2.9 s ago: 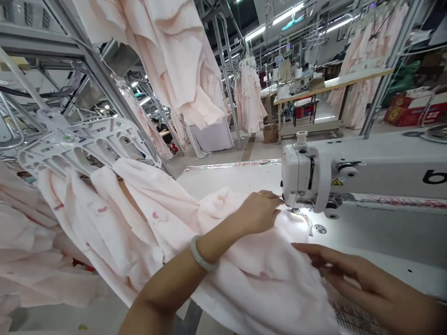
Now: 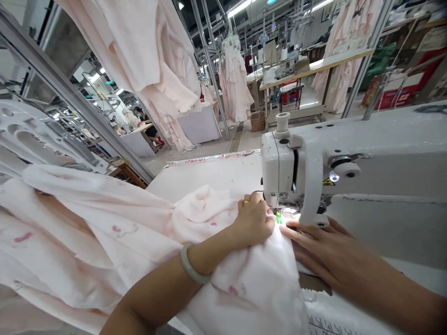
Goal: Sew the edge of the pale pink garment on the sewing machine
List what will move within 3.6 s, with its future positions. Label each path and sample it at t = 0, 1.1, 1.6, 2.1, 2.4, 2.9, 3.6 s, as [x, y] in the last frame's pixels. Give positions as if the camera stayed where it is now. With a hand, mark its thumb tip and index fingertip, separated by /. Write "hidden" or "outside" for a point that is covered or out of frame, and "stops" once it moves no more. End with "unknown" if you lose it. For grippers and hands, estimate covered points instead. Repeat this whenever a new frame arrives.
pale pink garment: [203, 233] [198, 243] [198, 246] [196, 236] [194, 235] [195, 238] [199, 238]
left hand: [267, 218]/[268, 221] [278, 282]/[283, 263] [279, 255]/[278, 245] [276, 243]/[276, 245] [271, 230]/[275, 234] [275, 244]/[279, 249] [285, 256]/[290, 256]
right hand: [294, 249]/[273, 228] [305, 284]/[300, 285] [297, 272]/[292, 267] [296, 262]/[289, 256] [287, 251]/[279, 239] [303, 270]/[296, 272] [306, 275]/[309, 283]

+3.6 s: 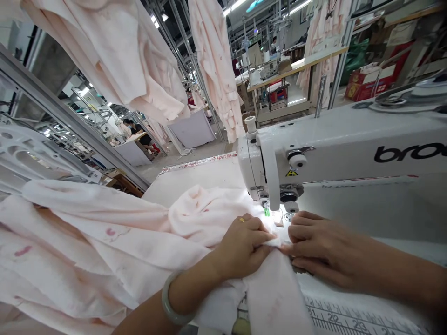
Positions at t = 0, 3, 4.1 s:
pale pink garment: [192, 237] [184, 251] [186, 250]
left hand: [272, 246]/[277, 245] outside outside

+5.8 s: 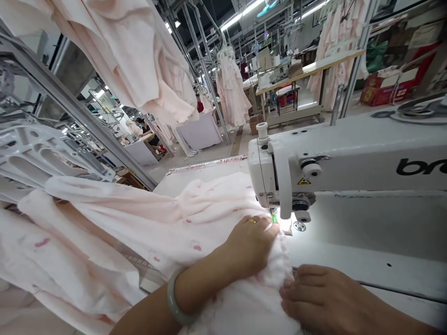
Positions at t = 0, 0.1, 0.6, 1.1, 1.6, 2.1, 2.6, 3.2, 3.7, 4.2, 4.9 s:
pale pink garment: [203, 228] [203, 226] [204, 224] [204, 221] [204, 215] [202, 216] [204, 219] [204, 219] [204, 218] [205, 208] [206, 204]
left hand: [266, 241]/[276, 234] [265, 243]/[275, 237] [268, 245]/[278, 235] [267, 244]/[275, 240] [265, 234]/[268, 237] [259, 229]/[249, 242] [271, 252]/[272, 243] [275, 251]/[281, 251] [275, 249]/[279, 247] [270, 234]/[273, 234] [260, 234]/[268, 230]
right hand: [297, 296]/[286, 323] [297, 295]/[286, 321] [290, 268]/[277, 286] [283, 252]/[280, 269] [281, 240]/[276, 252] [286, 242]/[279, 250] [291, 258]/[287, 271] [288, 268]/[284, 280] [290, 252]/[281, 250] [291, 243]/[278, 240] [292, 258]/[278, 254]

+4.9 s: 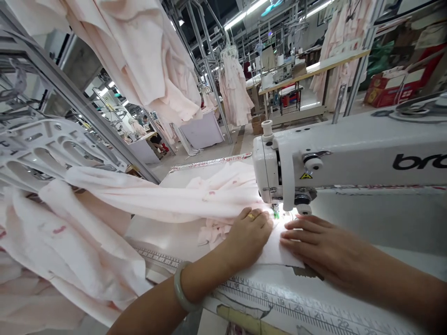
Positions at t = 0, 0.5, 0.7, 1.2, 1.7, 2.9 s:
pale pink garment: [210, 199] [203, 207] stops
left hand: [262, 228]/[269, 225] [275, 247]/[277, 251] [272, 240]/[276, 236] [267, 232]/[271, 230] [274, 240]/[273, 241] [278, 244]/[280, 242]
right hand: [293, 250]/[279, 247] [292, 281]/[281, 292] [294, 273]/[274, 265] [294, 274]/[271, 253] [294, 274]/[277, 270] [295, 248]/[285, 249]

